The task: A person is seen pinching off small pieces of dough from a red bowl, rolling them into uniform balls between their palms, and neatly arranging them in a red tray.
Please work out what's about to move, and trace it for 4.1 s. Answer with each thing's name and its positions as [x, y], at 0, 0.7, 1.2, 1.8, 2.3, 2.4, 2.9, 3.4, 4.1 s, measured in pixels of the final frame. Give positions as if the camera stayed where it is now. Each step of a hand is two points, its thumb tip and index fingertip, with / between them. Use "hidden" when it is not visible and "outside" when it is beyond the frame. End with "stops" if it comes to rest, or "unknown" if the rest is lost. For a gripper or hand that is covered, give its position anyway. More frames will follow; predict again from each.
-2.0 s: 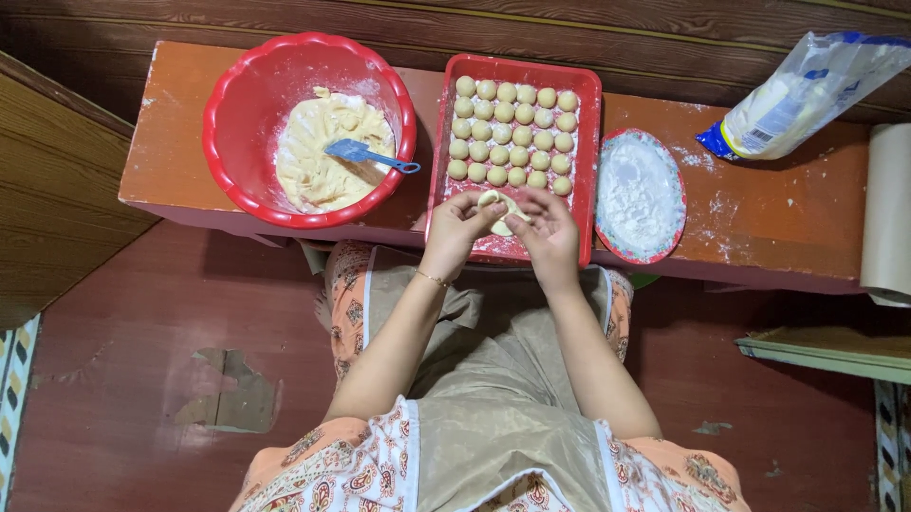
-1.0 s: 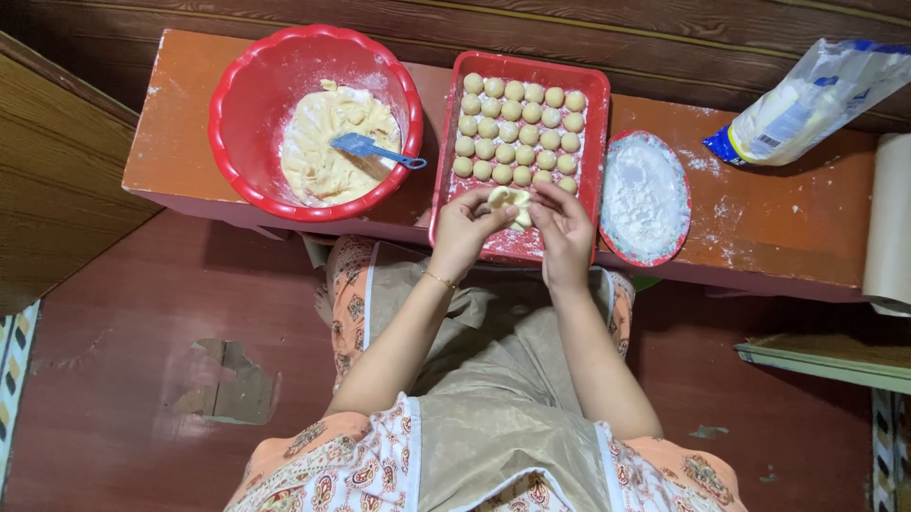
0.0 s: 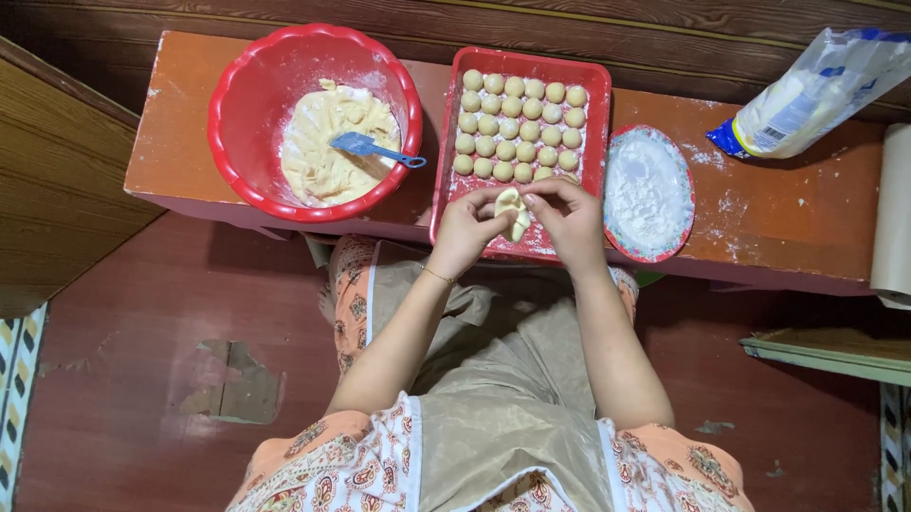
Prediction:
small piece of pale yellow dough: [512, 212] [507, 205] [513, 189] [515, 196] [526, 194] [524, 195] [519, 195] [519, 200] [527, 209]
left hand: [516, 217]/[514, 187] [507, 193]/[505, 182] [514, 195]/[502, 169] [512, 203]/[506, 180] [518, 208]/[511, 173] [515, 203]/[506, 182] [518, 203]/[509, 189] [508, 194]/[512, 192] [519, 214]/[520, 201]
right hand: [519, 197]/[520, 187] [531, 208]/[509, 194] [525, 196]/[535, 189] [514, 205]/[524, 171] [531, 189]/[544, 171] [524, 194]/[535, 175] [516, 207]/[536, 163] [508, 217]/[519, 181] [517, 220]/[526, 192]

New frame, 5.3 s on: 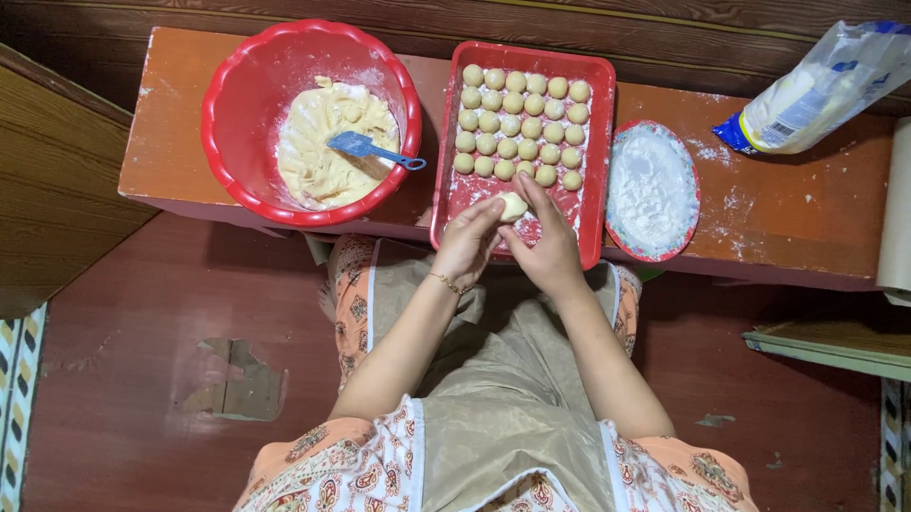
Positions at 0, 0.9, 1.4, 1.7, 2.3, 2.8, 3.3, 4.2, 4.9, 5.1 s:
small piece of pale yellow dough: [511, 206] [491, 223] [511, 220] [524, 218] [511, 229] [519, 232] [538, 239] [530, 231] [529, 237] [528, 239]
left hand: [502, 203]/[505, 194] [468, 184]/[483, 169] [520, 216]/[504, 172] [521, 201]/[519, 159] [499, 183]/[484, 145] [510, 186]/[493, 143] [518, 200]/[500, 155] [518, 198]/[512, 158] [502, 187]/[477, 133] [525, 222]/[520, 169]
right hand: [501, 230]/[520, 174] [491, 222]/[493, 180] [529, 222]/[530, 172] [525, 189]/[530, 153] [525, 226]/[527, 175] [540, 217]/[537, 164] [563, 184]/[562, 137] [570, 175]/[565, 128] [510, 213]/[502, 182] [562, 183]/[570, 134]

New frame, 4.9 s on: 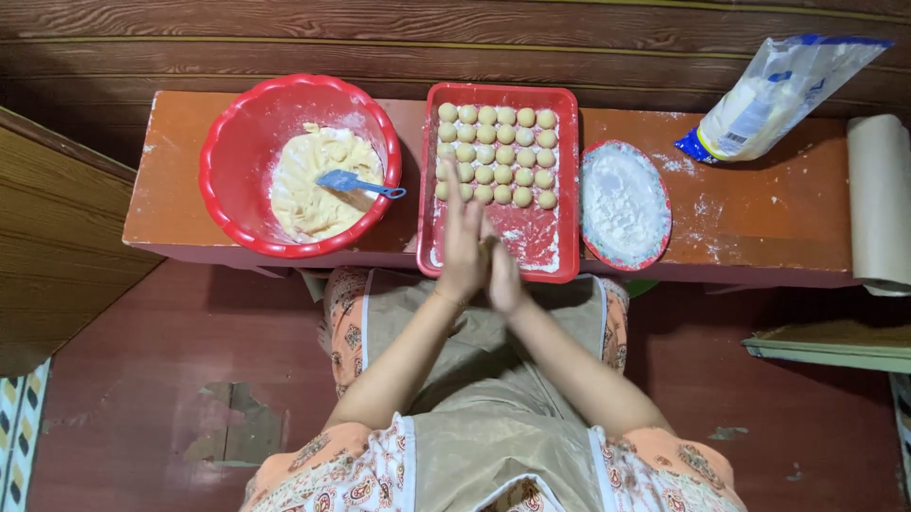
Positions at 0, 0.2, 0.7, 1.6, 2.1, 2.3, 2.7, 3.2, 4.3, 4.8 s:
small piece of pale yellow dough: [505, 252] [504, 253] hidden hidden hidden [493, 278] [497, 274] stops
left hand: [474, 206]/[449, 161] [499, 238]/[492, 190] [487, 232]/[471, 184] [519, 246]/[505, 200] [528, 257]/[521, 203] [490, 233]/[474, 188] [483, 212]/[459, 166] [499, 238]/[483, 195] [486, 228]/[475, 174] [487, 209]/[463, 158]
right hand: [487, 232]/[478, 205] [528, 198]/[533, 156] [530, 211]/[526, 172] [559, 200]/[557, 147] [546, 194]/[529, 154] [528, 240]/[508, 199] [510, 252]/[497, 207] [536, 228]/[526, 184] [504, 227]/[502, 190] [505, 249]/[496, 216]

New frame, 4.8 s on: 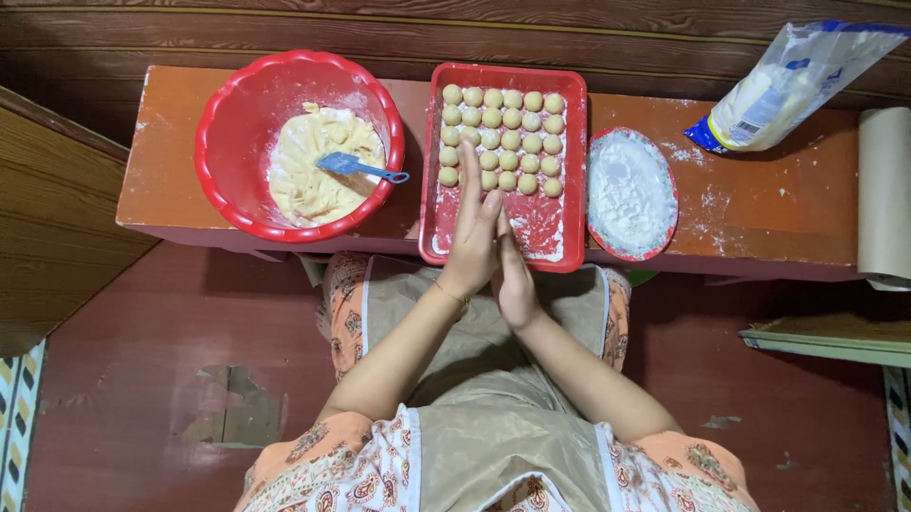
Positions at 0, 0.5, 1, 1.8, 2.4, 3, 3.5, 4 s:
small piece of pale yellow dough: [503, 254] [505, 257] [515, 252] [506, 252] [516, 245] [485, 255] [483, 261] hidden
left hand: [494, 193]/[470, 139] [504, 206]/[484, 156] [513, 219]/[501, 176] [496, 199]/[479, 143] [507, 225]/[498, 165] [471, 201]/[460, 151] [476, 226]/[461, 161] [528, 322]/[546, 235]
right hand: [511, 235]/[502, 201] [521, 231]/[516, 190] [552, 198]/[538, 152] [556, 222]/[519, 172] [570, 177]/[550, 125] [497, 225]/[487, 187] [496, 230]/[485, 196] [552, 202]/[519, 171]

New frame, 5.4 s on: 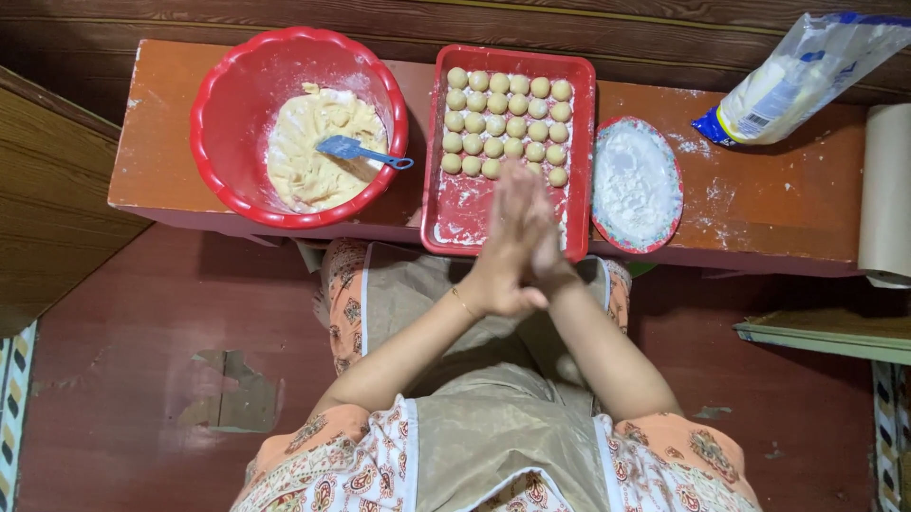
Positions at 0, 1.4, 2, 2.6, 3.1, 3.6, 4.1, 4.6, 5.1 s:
small piece of pale yellow dough: hidden [498, 254] [520, 259] [525, 244] [501, 252] [509, 259] [518, 267] [539, 261] hidden
left hand: [546, 316]/[555, 210] [472, 240]/[459, 147] [514, 257]/[523, 181] [500, 225]/[523, 189] [448, 214]/[484, 159] [529, 293]/[516, 171] [523, 296]/[527, 183] [553, 310]/[549, 207] [561, 316]/[565, 219]
right hand: [554, 186]/[524, 155] [504, 221]/[499, 182] [561, 213]/[548, 156] [538, 180]/[555, 127] [513, 224]/[514, 159] [511, 248]/[497, 198] [580, 185]/[503, 168] [606, 181]/[548, 146] [578, 173]/[532, 154]

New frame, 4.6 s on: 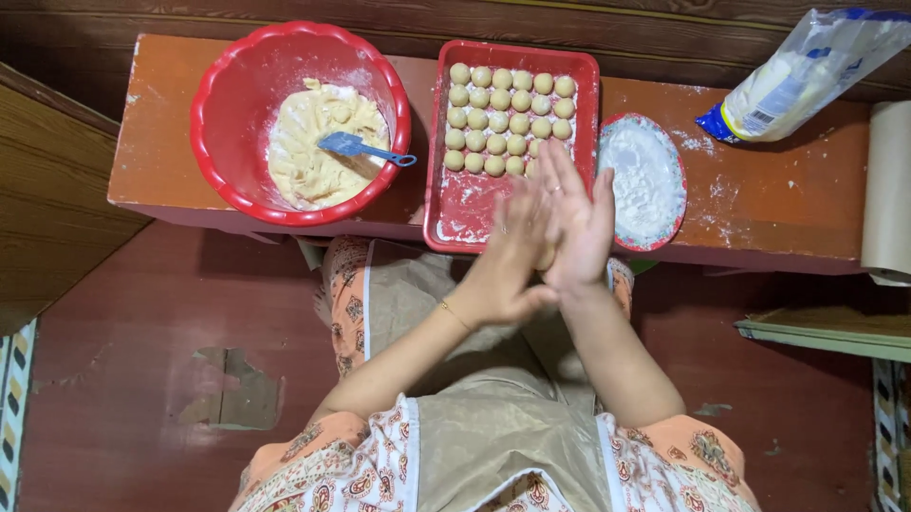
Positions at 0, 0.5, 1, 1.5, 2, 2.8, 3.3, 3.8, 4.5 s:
small piece of pale yellow dough: [544, 257] hidden hidden hidden hidden [528, 242] [517, 246] hidden hidden
left hand: [559, 307]/[554, 203] [566, 313]/[571, 215] [547, 294]/[543, 198] [525, 243]/[504, 160] [499, 214]/[479, 151] [523, 240]/[513, 188] [513, 220]/[497, 159] [510, 206]/[492, 144] [546, 259]/[547, 197]
right hand: [613, 176]/[553, 141] [583, 169]/[536, 150] [546, 176]/[517, 152] [520, 215]/[507, 185] [506, 230]/[496, 202] [541, 185]/[533, 152] [521, 211]/[513, 175] [525, 223]/[504, 191] [604, 179]/[574, 132]

